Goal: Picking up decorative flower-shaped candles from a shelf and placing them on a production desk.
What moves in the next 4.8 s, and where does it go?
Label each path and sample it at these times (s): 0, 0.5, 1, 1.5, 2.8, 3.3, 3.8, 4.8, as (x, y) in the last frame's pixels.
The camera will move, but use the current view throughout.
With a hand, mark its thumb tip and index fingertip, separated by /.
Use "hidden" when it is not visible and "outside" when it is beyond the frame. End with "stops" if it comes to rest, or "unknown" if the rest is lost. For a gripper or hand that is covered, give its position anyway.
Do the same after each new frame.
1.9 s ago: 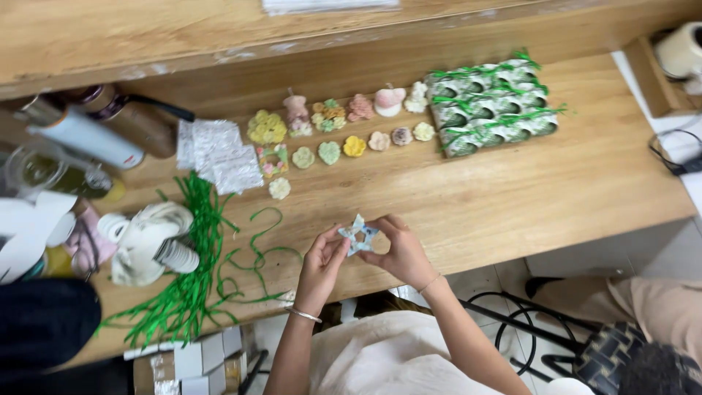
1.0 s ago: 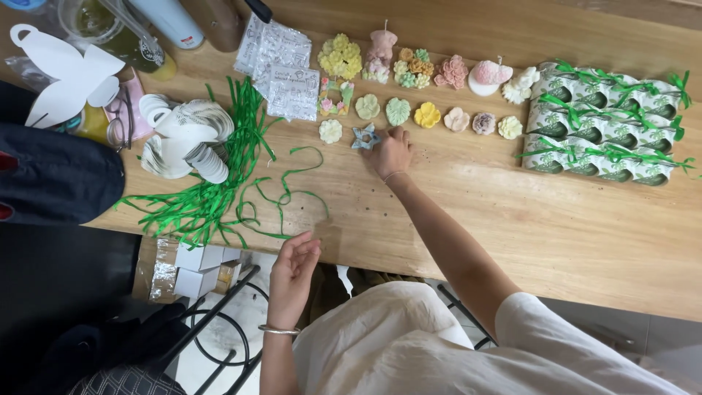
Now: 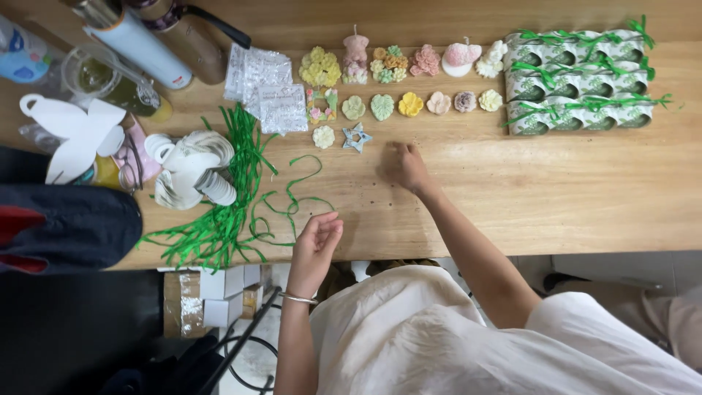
left hand: (339, 230)/(336, 216) (350, 240)/(350, 229) (394, 275)/(405, 253) outside outside outside outside outside
right hand: (386, 170)/(395, 140) (406, 229)/(407, 231) (456, 297)/(478, 278) outside outside outside outside outside

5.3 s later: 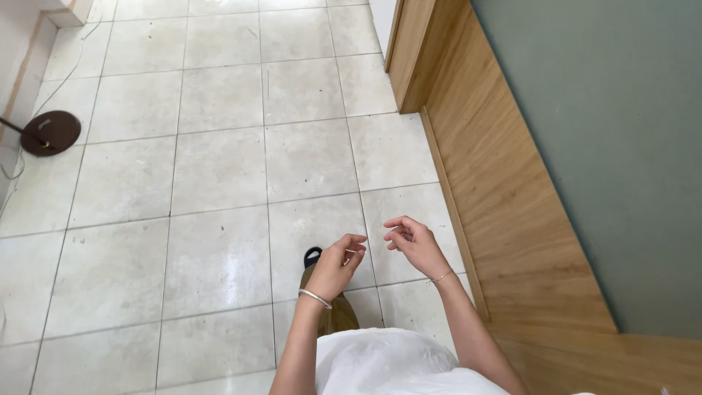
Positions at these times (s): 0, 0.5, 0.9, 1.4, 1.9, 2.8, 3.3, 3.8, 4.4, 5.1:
left hand: (362, 253)/(364, 241) (307, 92)/(312, 88) (313, 17)/(318, 14) outside outside outside outside outside outside outside
right hand: (392, 234)/(386, 227) (339, 89)/(335, 87) (342, 16)/(338, 16) outside outside outside outside outside outside outside

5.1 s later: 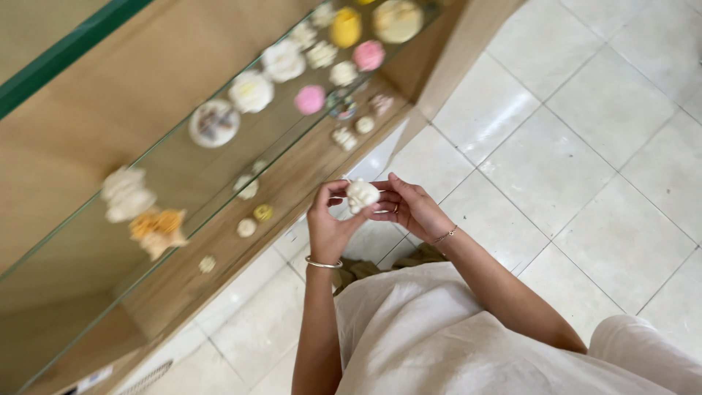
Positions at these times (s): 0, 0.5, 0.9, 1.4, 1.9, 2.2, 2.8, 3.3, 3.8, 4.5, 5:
white molded candle with wick: (362, 195) (628, 156) outside outside outside outside outside outside outside outside outside
left hand: (376, 205)/(349, 186) (651, 174)/(643, 137) outside outside outside outside outside outside outside outside outside
right hand: (394, 174)/(369, 187) (664, 158)/(630, 138) outside outside outside outside outside outside outside outside outside

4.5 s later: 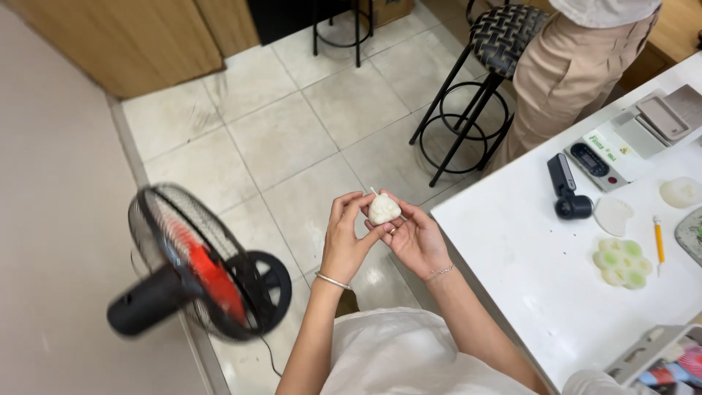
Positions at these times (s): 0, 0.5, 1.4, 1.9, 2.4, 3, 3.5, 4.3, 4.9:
white molded candle with wick: (383, 210) (361, 80) outside outside outside outside outside outside outside
left hand: (387, 227)/(371, 195) (358, 97)/(356, 72) outside outside outside outside outside outside outside
right hand: (404, 202)/(380, 191) (381, 87)/(367, 82) outside outside outside outside outside outside outside

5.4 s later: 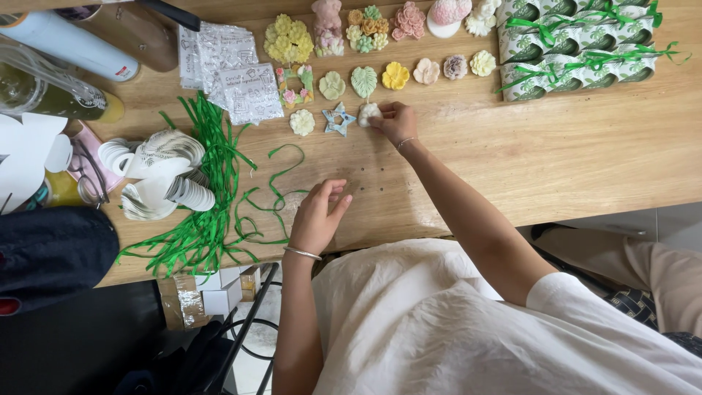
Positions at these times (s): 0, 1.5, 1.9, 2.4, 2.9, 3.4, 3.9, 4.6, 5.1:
left hand: (350, 197)/(342, 183) (410, 207)/(412, 193) (481, 300)/(487, 287) outside outside outside outside outside outside
right hand: (370, 119)/(377, 110) (459, 213)/(454, 207) (514, 298)/(515, 288) outside outside outside outside outside outside

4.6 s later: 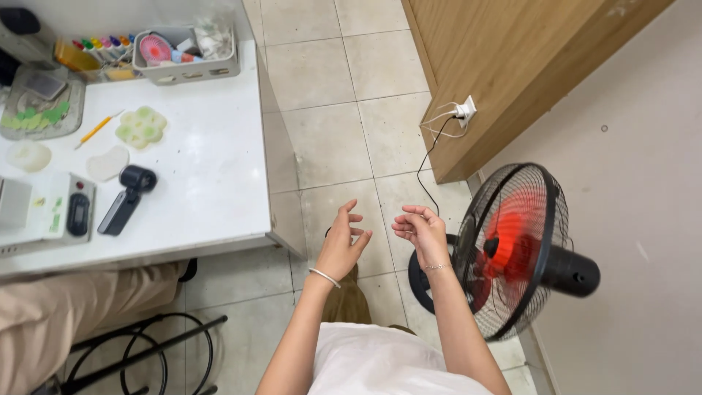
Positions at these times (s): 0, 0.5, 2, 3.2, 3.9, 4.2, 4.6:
left hand: (370, 232)/(354, 202) (359, 74)/(346, 52) outside outside outside outside outside
right hand: (409, 215)/(405, 209) (396, 66)/(392, 65) outside outside outside outside outside

